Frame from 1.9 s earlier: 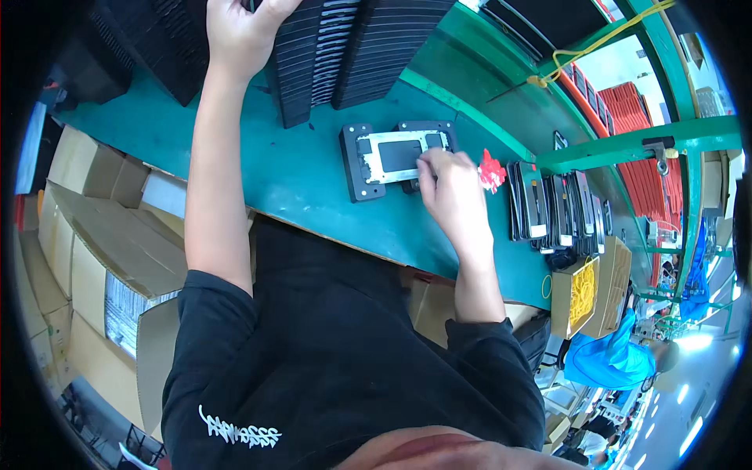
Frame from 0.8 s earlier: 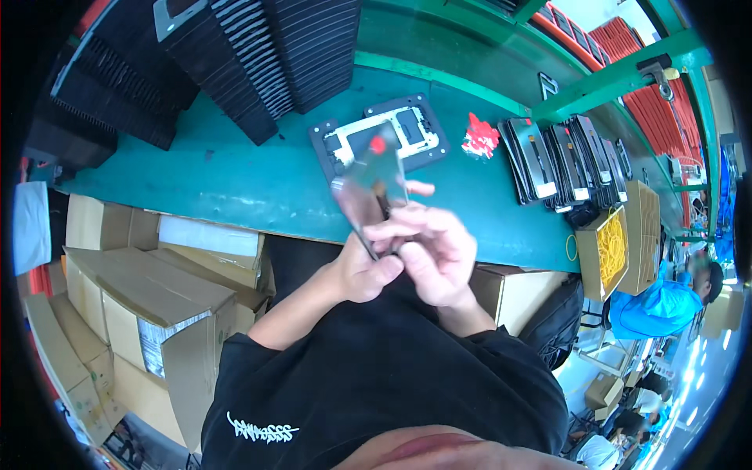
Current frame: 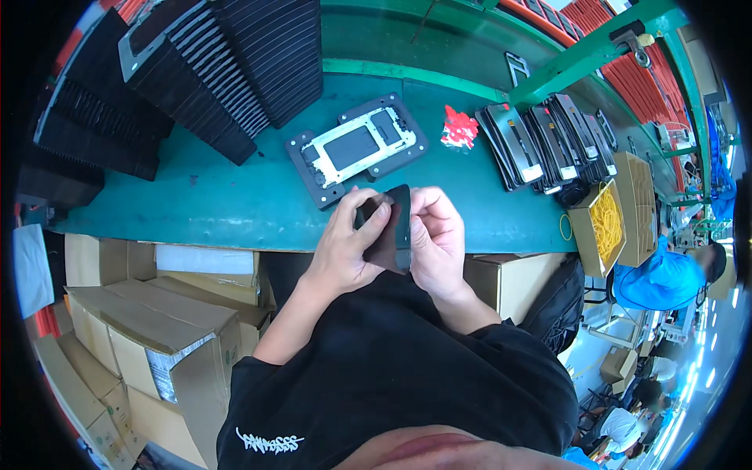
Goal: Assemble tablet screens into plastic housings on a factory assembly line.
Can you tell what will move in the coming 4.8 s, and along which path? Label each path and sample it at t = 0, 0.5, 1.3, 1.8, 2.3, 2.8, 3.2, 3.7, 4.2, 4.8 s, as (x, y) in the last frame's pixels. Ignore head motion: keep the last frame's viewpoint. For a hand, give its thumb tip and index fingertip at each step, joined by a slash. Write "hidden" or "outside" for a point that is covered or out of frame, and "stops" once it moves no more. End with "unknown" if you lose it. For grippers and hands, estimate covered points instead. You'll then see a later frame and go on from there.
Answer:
dark grey assembly jig: (356, 148) (356, 148) (356, 148) (365, 146) (397, 154) stops
white plastic housing frame: (357, 146) (357, 146) (357, 146) (363, 144) (385, 161) (385, 161) hidden hidden hidden hidden
black display screen: (388, 229) (307, 200) (300, 173) (289, 176) (349, 150) (374, 132) (368, 152) (360, 152) (359, 153) (350, 157)
left hand: (385, 245)/(392, 199) (340, 222)/(317, 162) (254, 191)/(306, 155) (254, 196)/(288, 192) (333, 182)/(320, 117) (365, 160)/(355, 99) (364, 176)/(361, 111) (352, 180)/(347, 118) (348, 179)/(343, 118) (294, 183)/(296, 140)
right hand: (408, 218)/(405, 208) (459, 135)/(466, 135) (372, 242)/(343, 230) (419, 113)/(410, 104) (413, 118)/(402, 111) (415, 113)/(402, 107) (400, 138)/(396, 116) (391, 146)/(402, 112) (389, 148)/(401, 114) (399, 165)/(392, 119)

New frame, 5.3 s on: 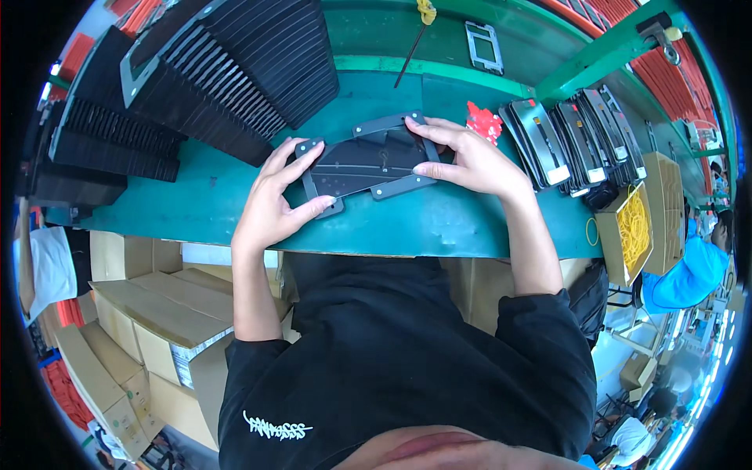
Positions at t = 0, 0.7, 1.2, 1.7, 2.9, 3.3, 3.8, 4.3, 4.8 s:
black display screen: (367, 162) (356, 169) (361, 155) (364, 167) (182, 2) (148, 33) (148, 33) (148, 33) hidden
pry tool on yellow elastic cord: (417, 41) (426, 170) (393, 223) (387, 229) (386, 229) (390, 231) (469, 10) stops
white plastic housing frame: (484, 47) (484, 47) (484, 47) (484, 47) (484, 47) (484, 47) (484, 47) (425, 36) (401, 105)
left hand: (330, 204)/(322, 149) (342, 216)/(329, 154) (339, 203)/(323, 145) (354, 218)/(333, 162) (156, 63)/(137, 20) (166, 68)/(130, 46) (354, 224)/(335, 157) (360, 224)/(330, 154) (358, 225)/(311, 142)
right hand: (422, 168)/(409, 119) (422, 145)/(432, 200) (392, 204)/(400, 233) (383, 206)/(387, 241) (387, 214)/(388, 240) (392, 212)/(394, 241) (435, 63)/(433, 60) (428, 27)/(430, 22) (424, 92)/(432, 88)

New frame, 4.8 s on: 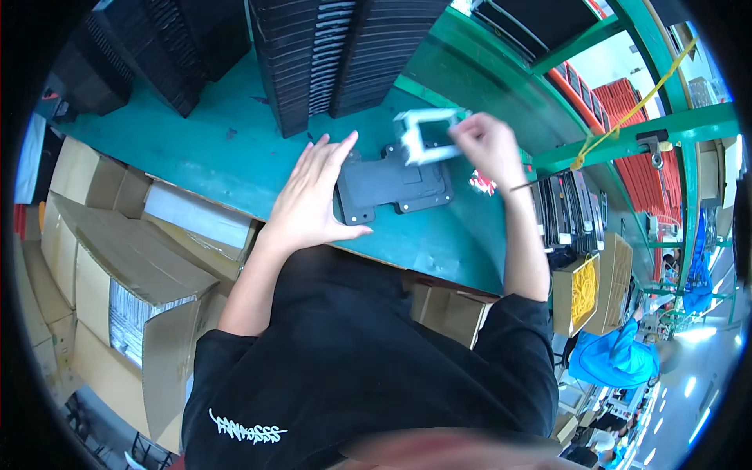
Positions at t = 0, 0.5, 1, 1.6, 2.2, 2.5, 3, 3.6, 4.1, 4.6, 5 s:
white plastic housing frame: (432, 135) (398, 180) (395, 173) stops
black display screen: (534, 208) (534, 208) (517, 190) (499, 195) (422, 265) (424, 260) (383, 218) (381, 191) (402, 170) (426, 158) (428, 168)
left hand: (363, 227)/(358, 134) (365, 229)/(368, 148) (364, 221)/(366, 151) (369, 221)/(349, 140) (409, 286)/(426, 222) (400, 286)/(420, 223) (361, 236)/(388, 203) (314, 196)/(376, 170) (372, 194)/(366, 115) (410, 183)/(397, 116) (407, 190)/(406, 124)
right hand: (454, 132)/(460, 131) (421, 184)/(426, 168) (504, 197)/(513, 183) (522, 217)/(528, 207) (438, 260)/(438, 239) (449, 269)/(449, 261) (492, 174)/(498, 171) (424, 229)/(407, 220) (455, 143)/(445, 128) (450, 146)/(438, 132) (443, 157)/(442, 134)

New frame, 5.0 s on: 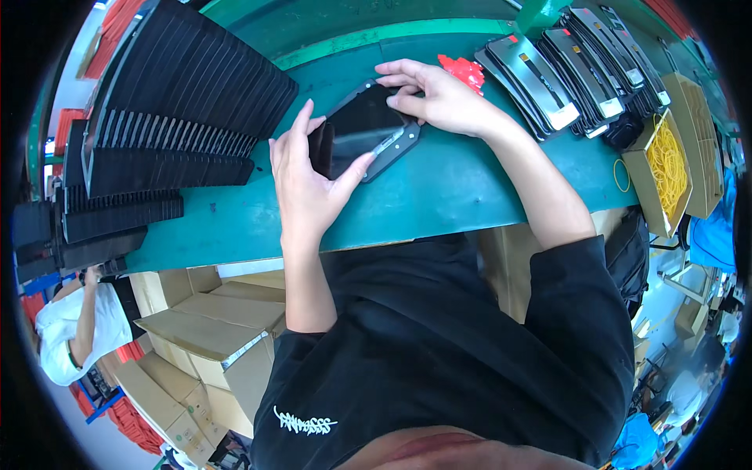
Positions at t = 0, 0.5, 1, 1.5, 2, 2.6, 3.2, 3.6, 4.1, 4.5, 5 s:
dark grey assembly jig: (365, 136) (365, 136) (365, 136) (365, 136) (365, 136) (365, 136) (349, 146) (347, 136) (348, 144) (348, 158) (344, 166)
pry tool on yellow elastic cord: (381, 29) (381, 29) (381, 29) (381, 29) (381, 29) (381, 29) (381, 29) (396, 183) (380, 198) (368, 221) (362, 223)
black display screen: (358, 129) (353, 140) (353, 140) (348, 148) (344, 150) (344, 150) (327, 146) (323, 136) (328, 145) (337, 158) (339, 164)
left hand: (366, 158)/(310, 104) (359, 171)/(309, 118) (360, 169)/(311, 112) (315, 169)/(266, 114) (316, 200)/(287, 164) (335, 220)/(294, 162) (319, 210)/(292, 169) (303, 193)/(291, 160) (316, 203)/(293, 166) (328, 221)/(296, 169) (336, 230)/(304, 174)
right hand: (385, 96)/(374, 70) (386, 117)/(374, 71) (387, 116)/(374, 71) (384, 116)/(370, 74) (394, 134)/(366, 94) (400, 130)/(370, 93) outside/(343, 5) (341, 197)/(363, 218) (341, 203)/(366, 224) (344, 220)/(366, 228) (351, 209)/(368, 231)

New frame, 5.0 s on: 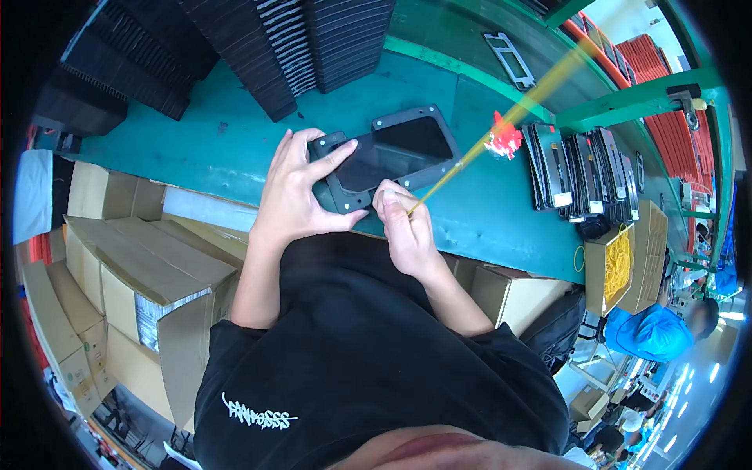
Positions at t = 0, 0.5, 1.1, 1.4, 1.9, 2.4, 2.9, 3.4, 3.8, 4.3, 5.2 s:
pry tool on yellow elastic cord: (407, 211) (411, 215) (413, 213) (416, 215) (585, 49) outside outside hidden hidden hidden hidden
black display screen: (389, 153) (396, 141) outside outside hidden hidden hidden hidden hidden hidden hidden
white plastic housing frame: (509, 60) (509, 60) (509, 60) (509, 60) (509, 60) (474, 44) (488, 47) (446, 72) (389, 136) stops
left hand: (349, 210)/(354, 144) (360, 195)/(406, 145) outside outside (316, 148)/(277, 109) (363, 190)/(344, 119) (366, 191)/(345, 117) (362, 191)/(332, 104) (363, 193)/(337, 106) (361, 189)/(361, 133) (356, 188)/(358, 130)
right hand: (389, 196)/(388, 223) (393, 197)/(391, 225) (389, 198)/(389, 223) (392, 199)/(392, 223) (484, 105)/(476, 143) (489, 39)/(489, 42) (486, 39)/(487, 34) (470, 66)/(478, 66) (419, 132)/(427, 121) (419, 138)/(423, 123) (417, 135)/(417, 123)

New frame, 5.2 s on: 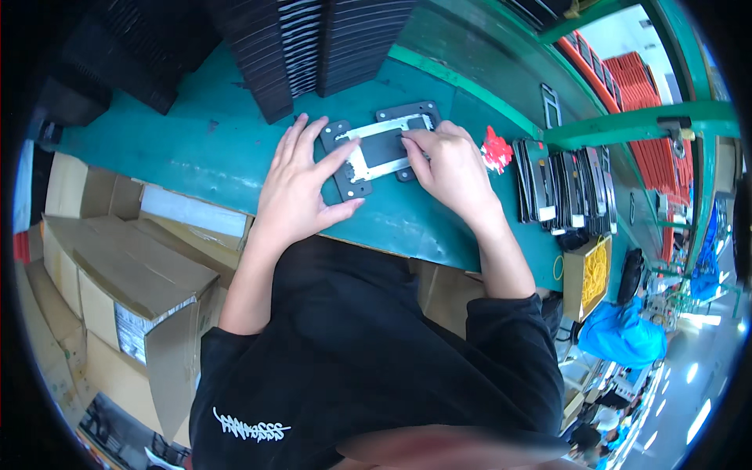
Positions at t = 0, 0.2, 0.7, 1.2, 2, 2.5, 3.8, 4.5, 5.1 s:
white plastic housing frame: (385, 147) (401, 143) (401, 143) (401, 143) (401, 143) (401, 143) (401, 143) hidden hidden
black display screen: (538, 181) (538, 181) (527, 167) (374, 219) (338, 195) (358, 170) (392, 132) (386, 147) (385, 148)
left hand: (347, 197)/(354, 138) (345, 188)/(343, 122) (343, 191)/(332, 124) (381, 293)/(372, 200) (315, 246)/(358, 195) (295, 171)/(372, 154) (383, 160)/(378, 94) (371, 175)/(373, 108) (372, 173)/(376, 107)
right hand: (412, 146)/(411, 133) (453, 145)/(455, 130) (523, 188)/(530, 174) (392, 259)/(386, 218) (489, 151)/(495, 151) (403, 244)/(368, 226) (435, 124)/(427, 107) (418, 148)/(425, 114) (418, 149)/(422, 117)

